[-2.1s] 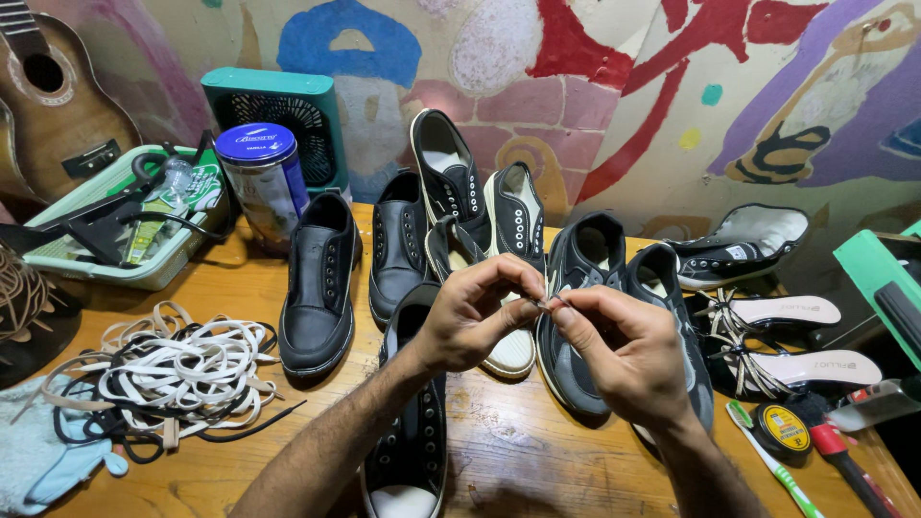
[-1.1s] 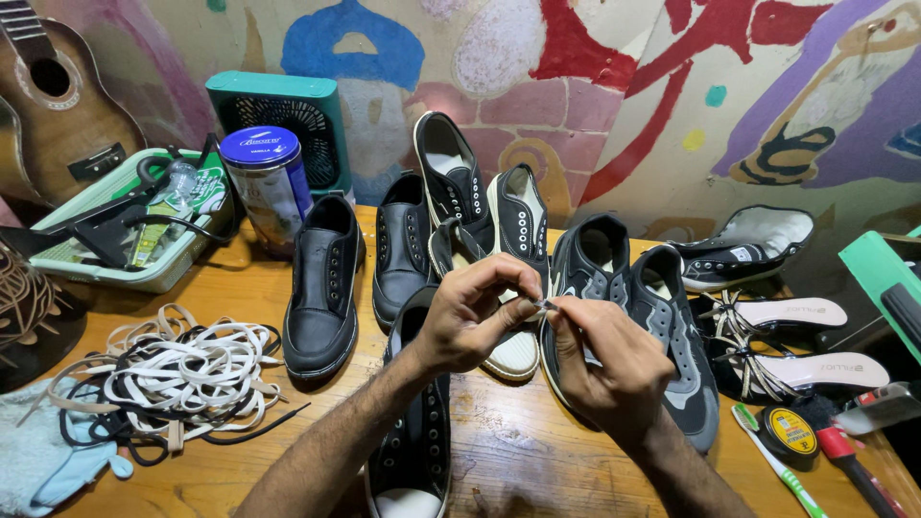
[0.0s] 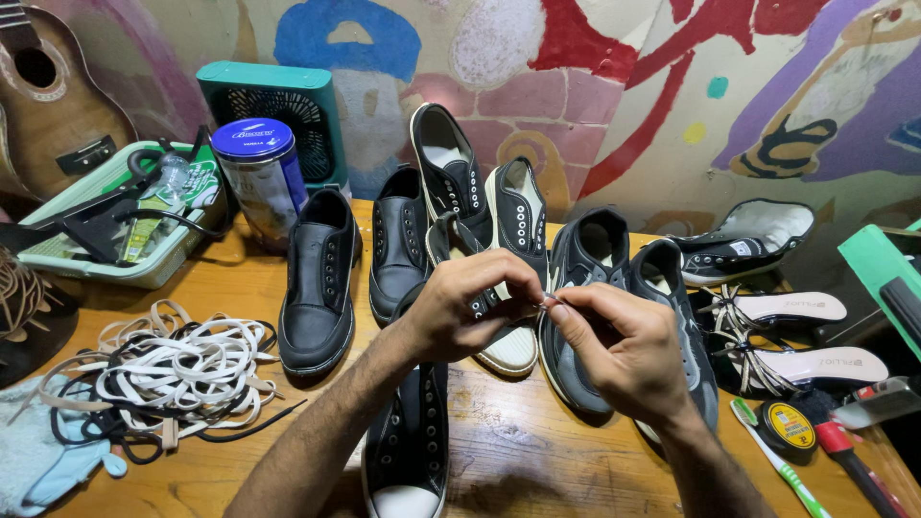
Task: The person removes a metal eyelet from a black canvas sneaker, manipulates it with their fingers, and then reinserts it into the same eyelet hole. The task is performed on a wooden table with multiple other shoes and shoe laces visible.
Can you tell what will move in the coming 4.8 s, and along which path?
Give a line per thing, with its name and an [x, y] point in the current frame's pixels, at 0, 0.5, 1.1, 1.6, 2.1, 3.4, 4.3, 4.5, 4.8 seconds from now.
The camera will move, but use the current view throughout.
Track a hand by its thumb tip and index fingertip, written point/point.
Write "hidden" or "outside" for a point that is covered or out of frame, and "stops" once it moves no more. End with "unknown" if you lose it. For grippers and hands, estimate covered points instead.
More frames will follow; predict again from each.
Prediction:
small metal eyelet: [547, 299] [547, 301] [546, 305] [544, 292] [540, 289] [547, 297] [536, 285] stops
left hand: [527, 311]/[534, 293] [536, 314]/[539, 294] [538, 311]/[539, 294] [519, 301]/[528, 281] [520, 298]/[531, 278] [537, 307]/[544, 300] [525, 288]/[541, 283] stops

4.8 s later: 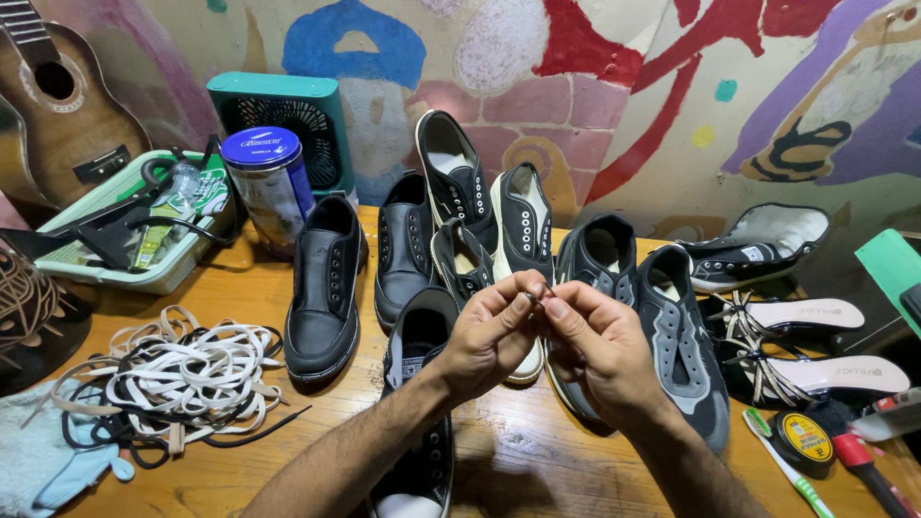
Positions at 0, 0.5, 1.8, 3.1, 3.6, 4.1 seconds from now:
thin metal pin: [547, 294] [552, 295] hidden [556, 300] [572, 305] [559, 285]
left hand: [524, 299]/[538, 297] [525, 307]/[535, 300] [534, 308]/[541, 302] [522, 304]/[536, 301] [529, 302]/[538, 293] [542, 311]/[534, 286]

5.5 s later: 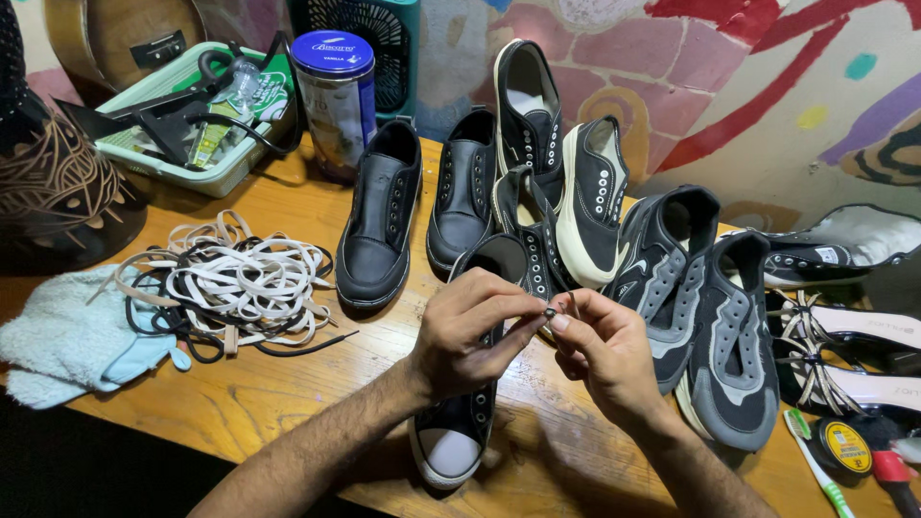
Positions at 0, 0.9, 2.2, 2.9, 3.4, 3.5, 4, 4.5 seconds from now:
small metal eyelet: [550, 312] hidden outside outside outside outside outside outside
thin metal pin: [567, 302] hidden [637, 478] [689, 513] outside outside outside outside
left hand: [539, 319]/[537, 306] [526, 326]/[530, 310] outside outside outside/[814, 513] outside outside outside/[883, 516]
right hand: [559, 318]/[552, 315] [530, 313]/[526, 312] [645, 503]/[629, 489] outside outside outside outside outside

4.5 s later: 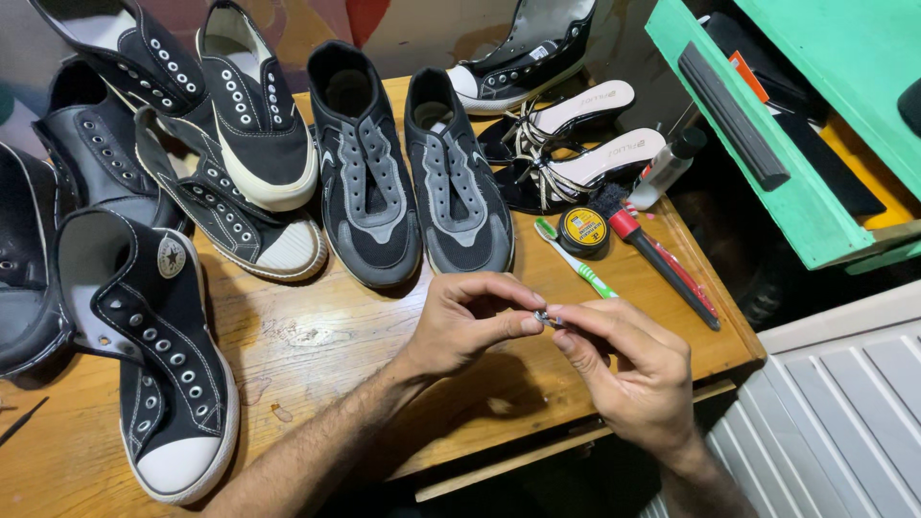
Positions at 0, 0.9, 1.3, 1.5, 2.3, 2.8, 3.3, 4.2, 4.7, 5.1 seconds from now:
small metal eyelet: [541, 317] [551, 295] [549, 298] [544, 298] [504, 279] [448, 281] [364, 299] [115, 318] outside outside
thin metal pin: [555, 322] hidden hidden hidden [521, 285] hidden hidden hidden hidden hidden
left hand: [530, 324]/[533, 306] [542, 302]/[540, 286] [540, 305]/[537, 290] [536, 302]/[533, 289] [493, 289]/[499, 274] [441, 294]/[443, 275] [365, 311]/[362, 291] [148, 316]/[117, 302] [28, 245]/[9, 206] outside
right hand: [558, 339]/[559, 310] [561, 302]/[575, 285] [563, 304]/[573, 290] [559, 298]/[562, 285] [532, 296]/[534, 269] [464, 287]/[467, 271] [399, 299]/[395, 285] [198, 303]/[200, 284] [71, 213]/[70, 192] [4, 202]/outside

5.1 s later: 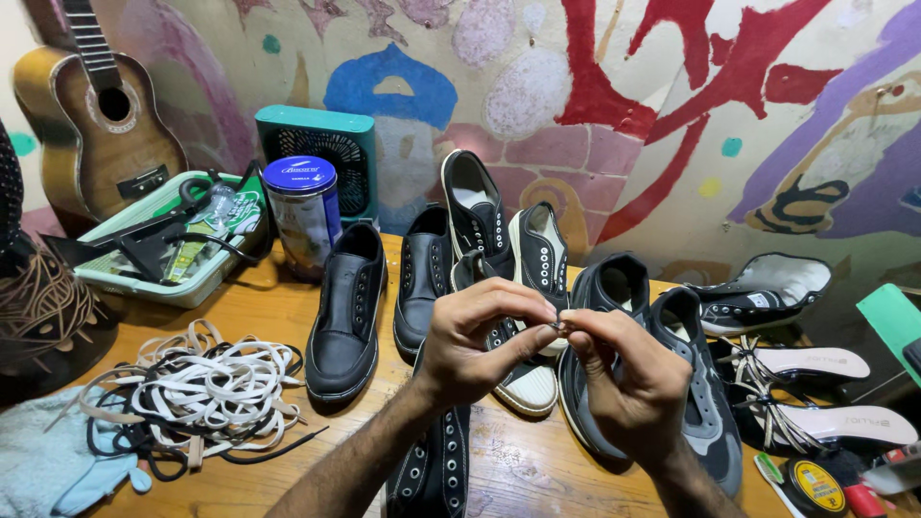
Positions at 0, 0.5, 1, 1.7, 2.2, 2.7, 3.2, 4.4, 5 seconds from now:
right hand: [573, 332]/[574, 312] [572, 332]/[569, 316] [570, 331]/[565, 317] [566, 324]/[561, 310] [570, 325]/[561, 314] [558, 337]/[550, 326] [566, 331]/[566, 320] [561, 339]/[559, 326] [563, 329]/[566, 317]

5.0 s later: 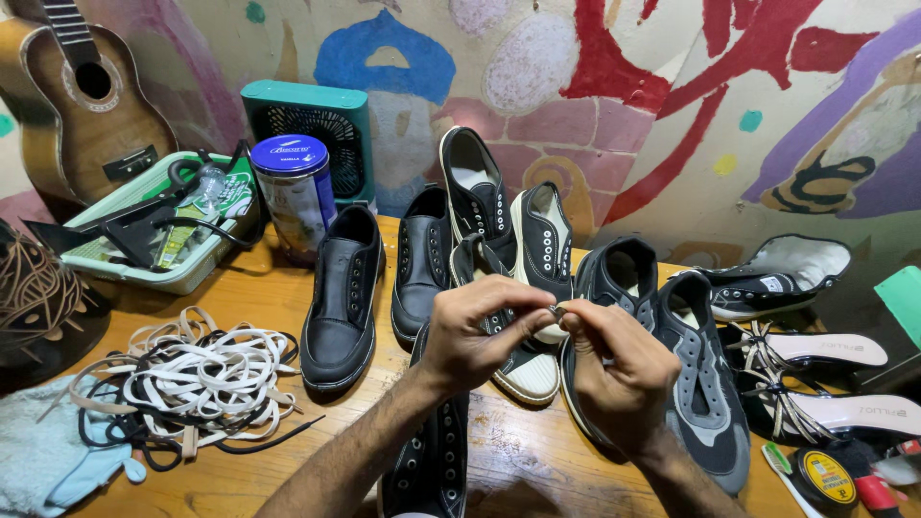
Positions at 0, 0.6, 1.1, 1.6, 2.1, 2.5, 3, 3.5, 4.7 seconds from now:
left hand: [547, 318]/[547, 299] [542, 324]/[543, 306] [542, 327]/[546, 311] [540, 322]/[540, 303] [539, 325]/[540, 302] [536, 328]/[539, 306] [528, 312]/[528, 300] [536, 319]/[535, 303] [536, 321]/[535, 304]

